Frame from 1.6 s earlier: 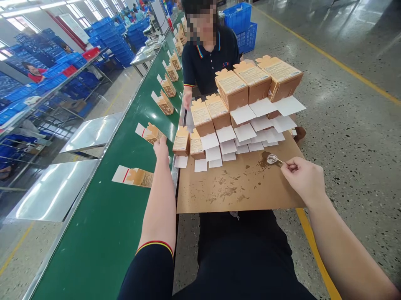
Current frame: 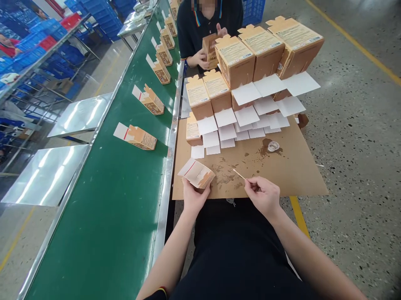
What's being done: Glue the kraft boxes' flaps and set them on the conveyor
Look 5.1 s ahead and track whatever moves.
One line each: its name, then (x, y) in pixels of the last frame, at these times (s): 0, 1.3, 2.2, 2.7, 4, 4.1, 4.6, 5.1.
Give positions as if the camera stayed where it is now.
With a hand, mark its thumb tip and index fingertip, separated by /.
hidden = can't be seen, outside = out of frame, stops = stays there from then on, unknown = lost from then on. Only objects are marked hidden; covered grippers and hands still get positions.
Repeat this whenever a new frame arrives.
cotton glue swab: (241, 175) (280, 149) (220, 184) (242, 174) (253, 174) (256, 175) (221, 186) (225, 177)
kraft box with white flaps: (198, 173) (141, 122) stops
kraft box with white flaps: hidden (178, 127) (188, 164) (202, 170) (127, 161) stops
kraft box with white flaps: hidden hidden hidden (179, 124) (178, 123) (169, 125) (186, 165) (188, 165)
left hand: (209, 184)/(192, 174) (177, 128)/(173, 130) (198, 170)/(189, 163) (213, 179)/(199, 170) (181, 123)/(175, 124) (171, 126)/(168, 128) (195, 170)/(190, 163) (202, 172)/(189, 165)
right hand: (247, 181)/(245, 189) (281, 151)/(286, 159) (227, 186)/(228, 195) (248, 178)/(247, 186) (261, 180)/(260, 187) (265, 183)/(264, 189) (228, 189)/(229, 198) (232, 182)/(233, 190)

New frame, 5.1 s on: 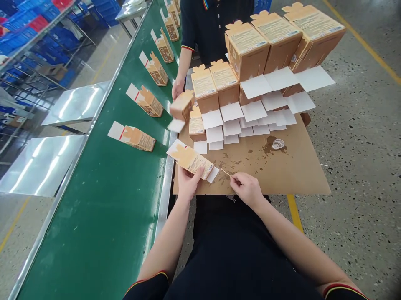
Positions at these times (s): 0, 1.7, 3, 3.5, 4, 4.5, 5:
cotton glue swab: (226, 173) (264, 171) (239, 174) (250, 173) (286, 149) (284, 148) (231, 180)
kraft box with white flaps: (191, 160) (145, 109) stops
kraft box with white flaps: (182, 106) hidden (202, 170) (136, 173) (132, 155) stops
kraft box with white flaps: hidden hidden (180, 116) (180, 116) (180, 116) (175, 117) (186, 164)
right hand: (233, 178)/(234, 186) (271, 178)/(269, 185) (247, 180)/(245, 188) (257, 179)/(255, 186) (292, 156)/(292, 163) (281, 149)/(288, 157) (240, 184)/(239, 190)

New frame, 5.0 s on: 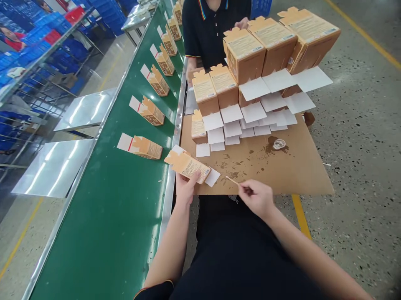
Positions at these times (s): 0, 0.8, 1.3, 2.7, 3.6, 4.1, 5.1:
cotton glue swab: (233, 181) (235, 178) (242, 179) (285, 147) (285, 148) (225, 182) (247, 175)
kraft box with white flaps: (188, 165) (202, 173) (170, 174) (158, 79) stops
kraft box with white flaps: hidden (184, 117) (184, 117) hidden (198, 166) (198, 164) (180, 172)
left hand: (198, 171)/(188, 163) (213, 180)/(193, 174) (188, 174)/(163, 172) unknown
right hand: (242, 185)/(241, 190) (242, 182)/(241, 190) (250, 184)/(248, 192) (282, 147)/(289, 157) (285, 151)/(288, 158) (235, 185)/(235, 192) (255, 180)/(254, 187)

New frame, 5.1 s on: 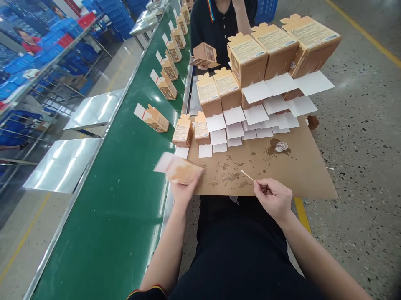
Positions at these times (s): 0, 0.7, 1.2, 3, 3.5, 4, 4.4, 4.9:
cotton glue swab: (248, 176) (263, 170) (263, 172) (241, 182) (244, 174) (261, 172) (270, 176) (247, 182)
kraft box with white flaps: (182, 171) (154, 72) stops
kraft box with white flaps: hidden (186, 110) (189, 108) (203, 173) (131, 171) (142, 117) stops
kraft box with white flaps: hidden hidden hidden (189, 109) (189, 109) (189, 109) (179, 105) (194, 166)
left hand: (196, 174)/(178, 167) (143, 144)/(139, 143) (189, 110)/(186, 115) (216, 181)/(197, 173) (152, 175)/(128, 177) unknown
right hand: (256, 181)/(255, 188) (271, 178)/(270, 183) (271, 179)/(269, 184) (250, 188)/(250, 196) (253, 179)/(252, 187) (268, 179)/(267, 184) (277, 183)/(275, 189) (254, 188)/(253, 195)

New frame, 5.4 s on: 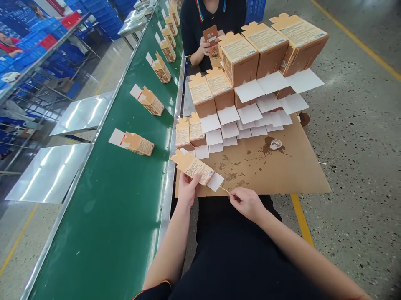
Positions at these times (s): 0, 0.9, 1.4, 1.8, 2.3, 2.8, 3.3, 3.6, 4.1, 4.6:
cotton glue swab: (225, 190) (242, 181) (252, 176) (257, 172) (265, 172) (281, 147) (221, 190) (226, 185) (243, 181) (244, 175)
kraft box with white flaps: (194, 167) (130, 184) (146, 96) stops
kraft box with white flaps: (183, 133) (183, 133) (183, 133) (181, 129) (160, 137) (186, 168) (194, 165) (193, 166) (207, 175) (130, 175)
left hand: (200, 173)/(193, 167) (157, 180)/(126, 181) (156, 180)/(131, 182) (194, 138)/(185, 131) (172, 149)/(164, 142) (194, 174)/(188, 163) (201, 170)/(192, 164) (203, 173)/(191, 165) (217, 183)/(197, 175) (150, 177)/(123, 181)
right hand: (233, 192)/(235, 202) (250, 186)/(250, 195) (258, 180)/(258, 188) (266, 178)/(265, 186) (273, 178)/(272, 185) (281, 147)/(288, 155) (229, 193)/(229, 201) (233, 188)/(233, 196) (252, 186)/(251, 194) (253, 180)/(253, 188)

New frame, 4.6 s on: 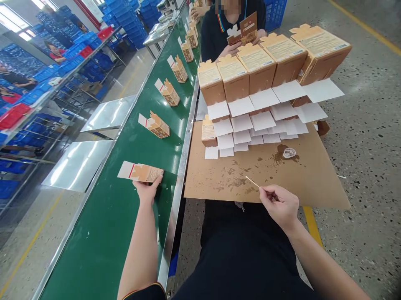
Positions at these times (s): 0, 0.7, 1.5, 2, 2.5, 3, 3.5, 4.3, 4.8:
cotton glue swab: (253, 182) (276, 178) (226, 195) (245, 185) (247, 189) (254, 180) (270, 181) (295, 156) (229, 186)
kraft box with white flaps: (145, 172) (159, 129) stops
kraft box with white flaps: (209, 133) (207, 144) (204, 164) (213, 174) (179, 170) (149, 167) (152, 152) stops
kraft box with white flaps: hidden hidden hidden hidden hidden (199, 133) (199, 133) (204, 162) (208, 161)
right hand: (262, 188)/(261, 196) (284, 185)/(281, 192) (234, 197)/(235, 206) (253, 191)/(252, 199) (256, 195)/(254, 203) (263, 187)/(263, 194) (278, 189)/(277, 195) (295, 160)/(298, 168) (234, 189)/(235, 197)

